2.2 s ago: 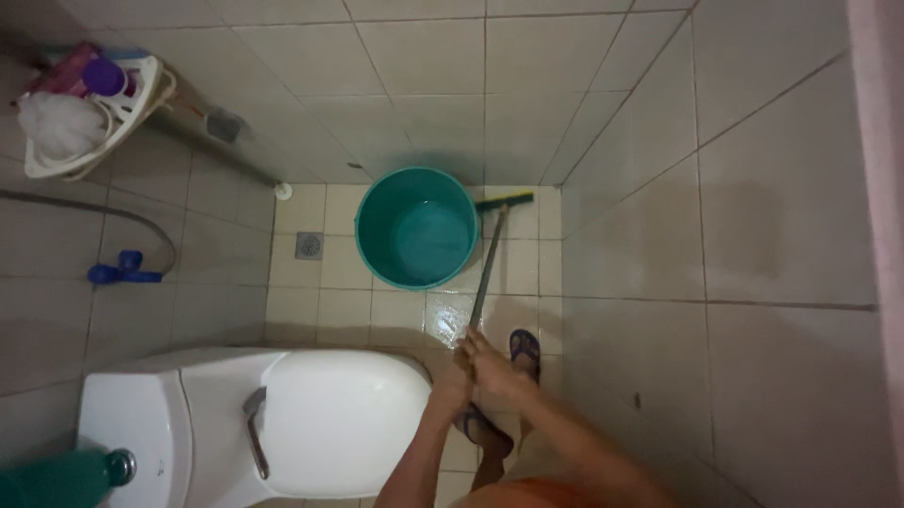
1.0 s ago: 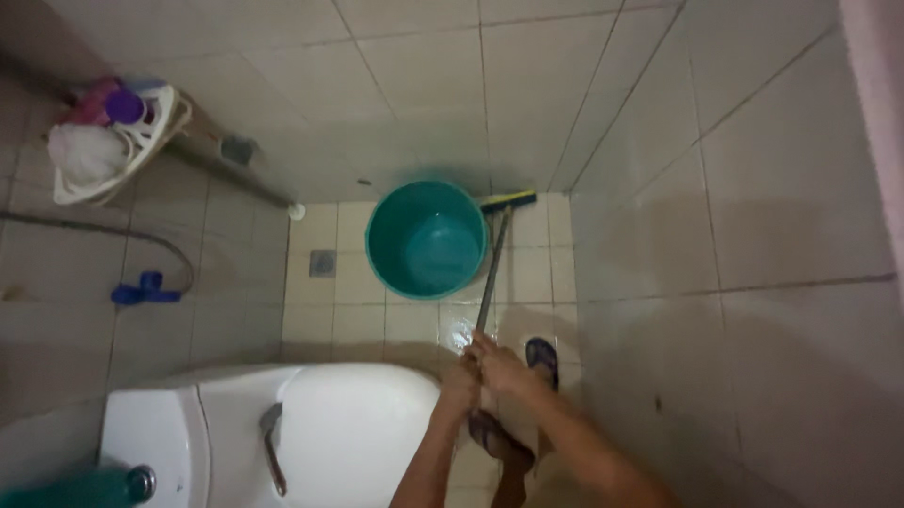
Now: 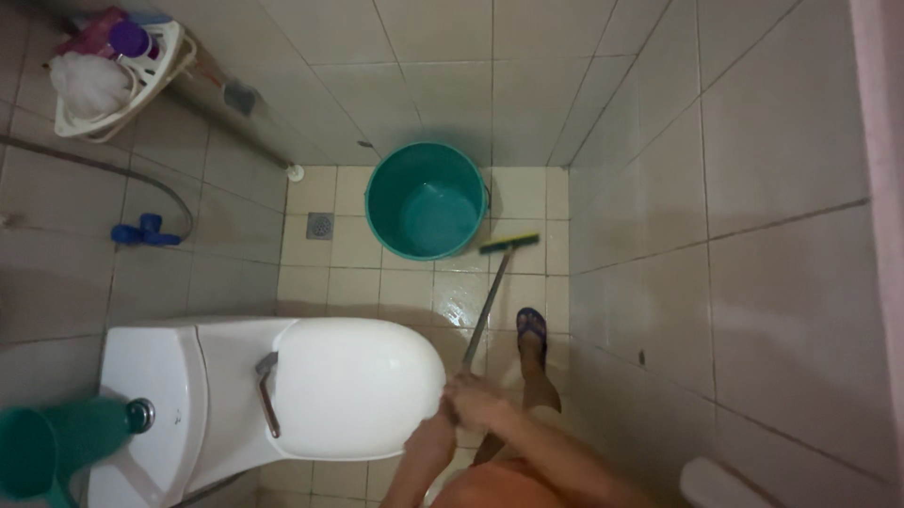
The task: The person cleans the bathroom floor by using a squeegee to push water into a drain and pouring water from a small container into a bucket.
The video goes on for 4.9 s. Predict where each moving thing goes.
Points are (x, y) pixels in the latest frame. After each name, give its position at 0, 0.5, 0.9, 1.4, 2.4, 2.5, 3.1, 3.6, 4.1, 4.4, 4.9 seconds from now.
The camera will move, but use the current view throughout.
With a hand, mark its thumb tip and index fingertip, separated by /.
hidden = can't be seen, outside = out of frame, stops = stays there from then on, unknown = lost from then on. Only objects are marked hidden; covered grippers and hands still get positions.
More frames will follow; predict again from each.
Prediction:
long-handled squeegee with green and yellow head: (489, 303) (495, 242) (488, 238) (515, 277) (528, 384) (525, 403) (539, 378) (494, 450) (502, 443) (505, 420) (493, 405)
left hand: (447, 413)/(447, 407) (471, 321)/(467, 316) (461, 322)/(462, 319) (482, 374)/(477, 369) (521, 507)/(506, 469) outside/(505, 498) (538, 450)/(528, 429) outside outside outside (483, 490)/(461, 462)
right hand: (464, 419)/(451, 398) (474, 349)/(464, 310) (463, 321)/(460, 310) (482, 382)/(472, 357) (519, 497)/(496, 457) outside/(495, 486) (565, 500)/(540, 456) outside/(500, 494) outside/(499, 496) outside/(481, 493) outside/(487, 456)

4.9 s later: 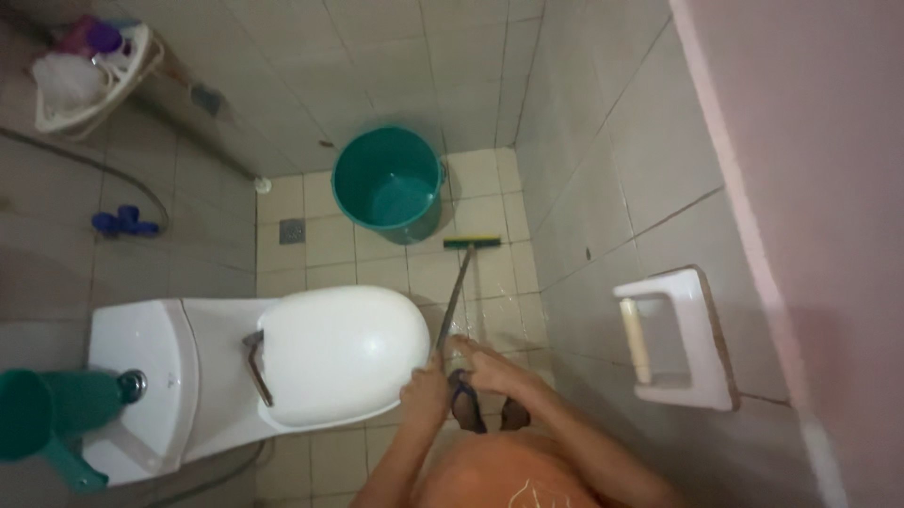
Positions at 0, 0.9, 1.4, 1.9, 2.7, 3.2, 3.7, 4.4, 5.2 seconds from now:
long-handled squeegee with green and yellow head: (455, 296) (452, 250) (453, 273) (470, 271) (487, 308) (495, 310) (517, 371) (504, 373) (478, 365)
left hand: (455, 375)/(434, 357) (444, 332)/(433, 314) (427, 352)/(422, 337) (446, 348)/(450, 338) (449, 392)/(452, 378) (491, 394)/(479, 368) (516, 445)/(510, 459) (498, 468)/(493, 450) (478, 441)/(466, 421)
right hand: (462, 378)/(454, 338) (454, 340)/(437, 296) (449, 361)/(438, 335) (460, 359)/(452, 327) (480, 380)/(467, 365) (495, 402)/(496, 382) (520, 462)/(515, 452) (507, 484)/(506, 463) (488, 504)/(485, 449)

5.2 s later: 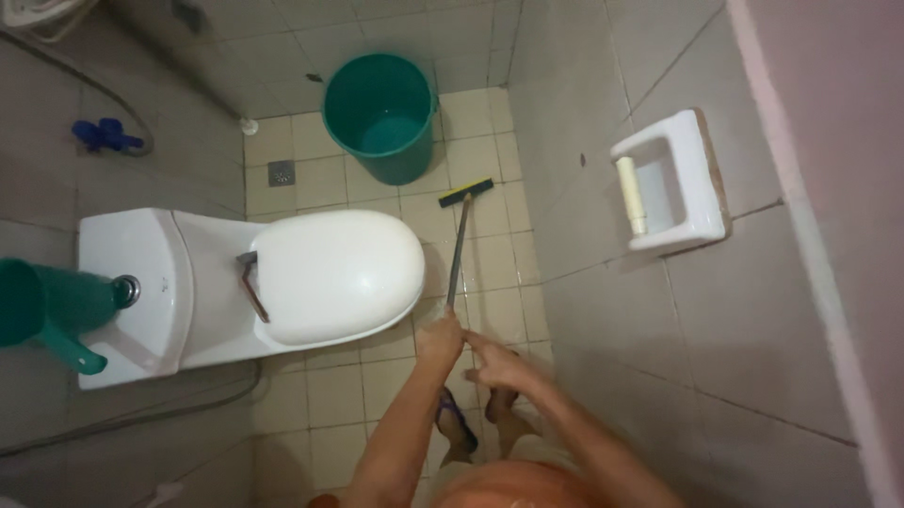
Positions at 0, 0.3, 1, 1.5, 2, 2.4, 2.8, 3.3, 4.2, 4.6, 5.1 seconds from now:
long-handled squeegee with green and yellow head: (458, 254) (451, 293) (415, 344) (444, 335) (471, 332) (475, 342) (454, 340) (469, 321) (484, 295) (469, 309) (473, 322)
left hand: (456, 327)/(445, 311) (453, 405)/(442, 380) (378, 466)/(380, 424) (400, 438)/(399, 414) (419, 419)/(418, 408) (404, 414)/(404, 414) (387, 429)/(394, 399) (413, 420)/(415, 386) (441, 402)/(438, 375) (424, 406)/(423, 388) (417, 404)/(420, 380)
right hand: (465, 374)/(463, 329) (457, 406)/(449, 374) (431, 450)/(408, 416) (416, 441)/(394, 412) (427, 411)/(410, 390) (420, 404)/(415, 391) (398, 408)/(397, 397) (414, 388)/(413, 375) (431, 371)/(431, 359) (421, 367)/(419, 357) (417, 390)/(420, 375)

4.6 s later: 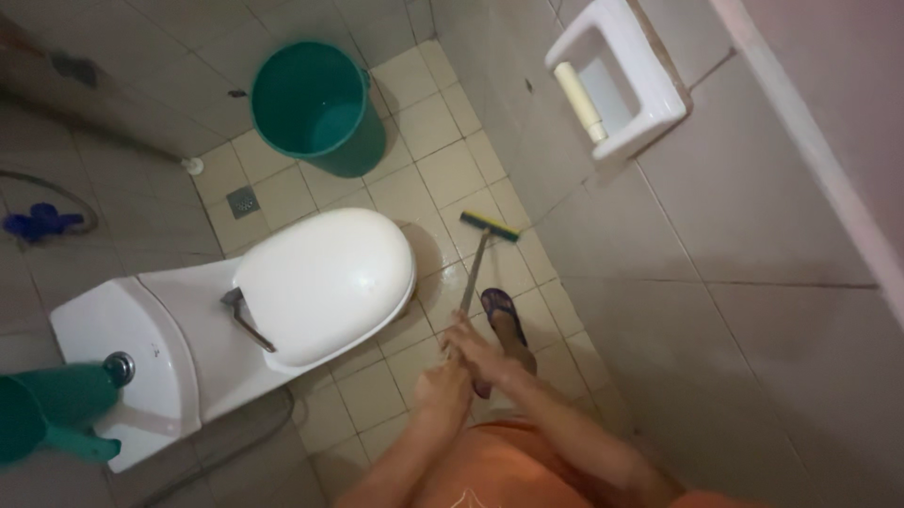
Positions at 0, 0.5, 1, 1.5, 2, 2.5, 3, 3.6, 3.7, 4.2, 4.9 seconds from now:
long-handled squeegee with green and yellow head: (473, 275) (482, 287) (491, 308) (508, 313) (518, 308) (530, 305) (546, 303) (565, 305) (563, 306) (576, 322) (525, 315)
left hand: (460, 384)/(453, 368) (452, 385)/(448, 361) (449, 403)/(446, 389) (472, 404)/(469, 386) (491, 407)/(483, 391) (500, 419)/(493, 382) (517, 410)/(511, 375) (568, 442)/(550, 383) (566, 453)/(553, 400) (562, 451)/(544, 381) (551, 483)/(511, 398)
right hand: (445, 348)/(440, 339) (449, 371)/(448, 356) (447, 382)/(447, 369) (463, 393)/(463, 378) (476, 392)/(479, 371) (491, 391)/(491, 374) (503, 385)/(498, 355) (527, 383)/(527, 368) (531, 390)/(531, 374) (526, 397)/(522, 378) (512, 402)/(499, 376)

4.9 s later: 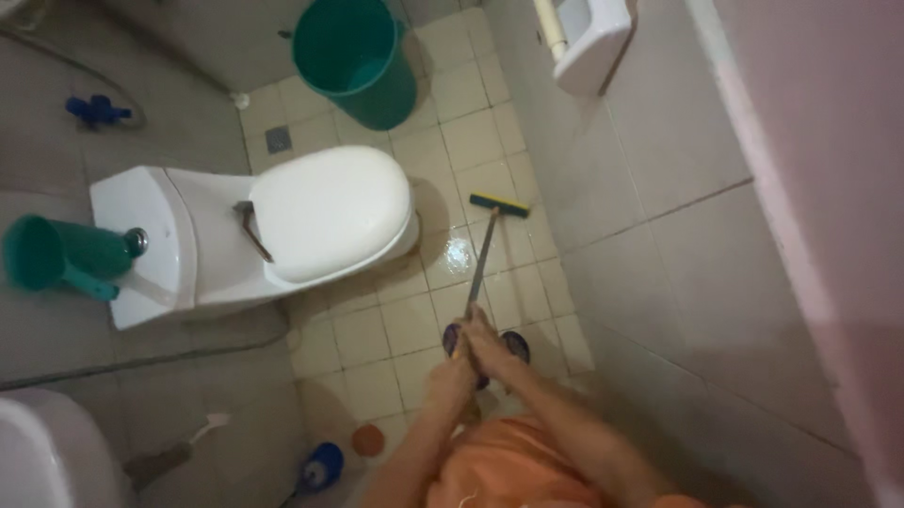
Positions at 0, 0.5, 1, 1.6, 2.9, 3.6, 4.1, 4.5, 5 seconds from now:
long-handled squeegee with green and yellow head: (482, 262) (450, 285) (420, 199) (408, 94) outside outside outside outside outside
teal plastic bucket: (353, 58) (353, 58) (353, 58) (353, 58) (327, 27) (316, 19) (315, 13) (300, 26) (274, 78)
left hand: (468, 412)/(449, 332) (427, 377)/(421, 344) (400, 267)/(398, 268) (391, 134)/(385, 127) outside/(297, 1) outside outside (198, 5)/(203, 11) (229, 69)/(232, 75)
right hand: (456, 343)/(448, 318) (435, 379)/(421, 350) (416, 260)/(396, 250) (384, 143)/(373, 119) outside outside outside outside outside

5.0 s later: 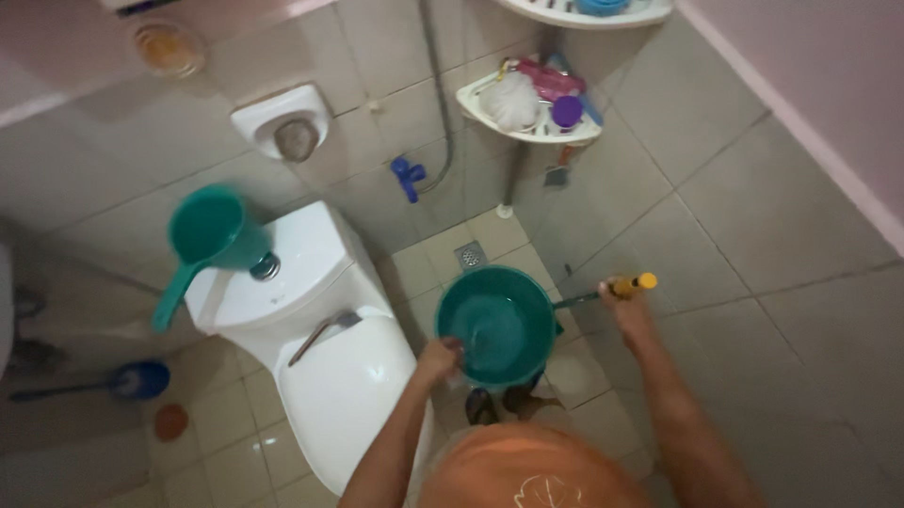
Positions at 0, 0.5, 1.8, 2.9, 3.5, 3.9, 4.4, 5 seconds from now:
long-handled squeegee with green and yellow head: (588, 298) (542, 272) (597, 224) (575, 253) stops
teal plastic bucket: (496, 326) (455, 301) (449, 286) stops
teal plastic water dipper: (216, 231) (216, 231) (249, 217) (433, 293) (449, 275) (466, 271) (370, 385) (239, 487)
left hand: (458, 350)/(459, 342) (407, 318)/(408, 311) (249, 260)/(232, 266) (458, 289)/(457, 301) (457, 289)/(459, 296) (466, 303)/(463, 300) (390, 434)/(383, 425) (250, 497)/(254, 497)
right hand: (602, 288)/(605, 285) (549, 264)/(551, 261) (603, 182)/(612, 180) (477, 319)/(478, 308) (479, 317)/(480, 313) (474, 324)/(474, 326) (393, 412)/(376, 415) (324, 443)/(314, 433)

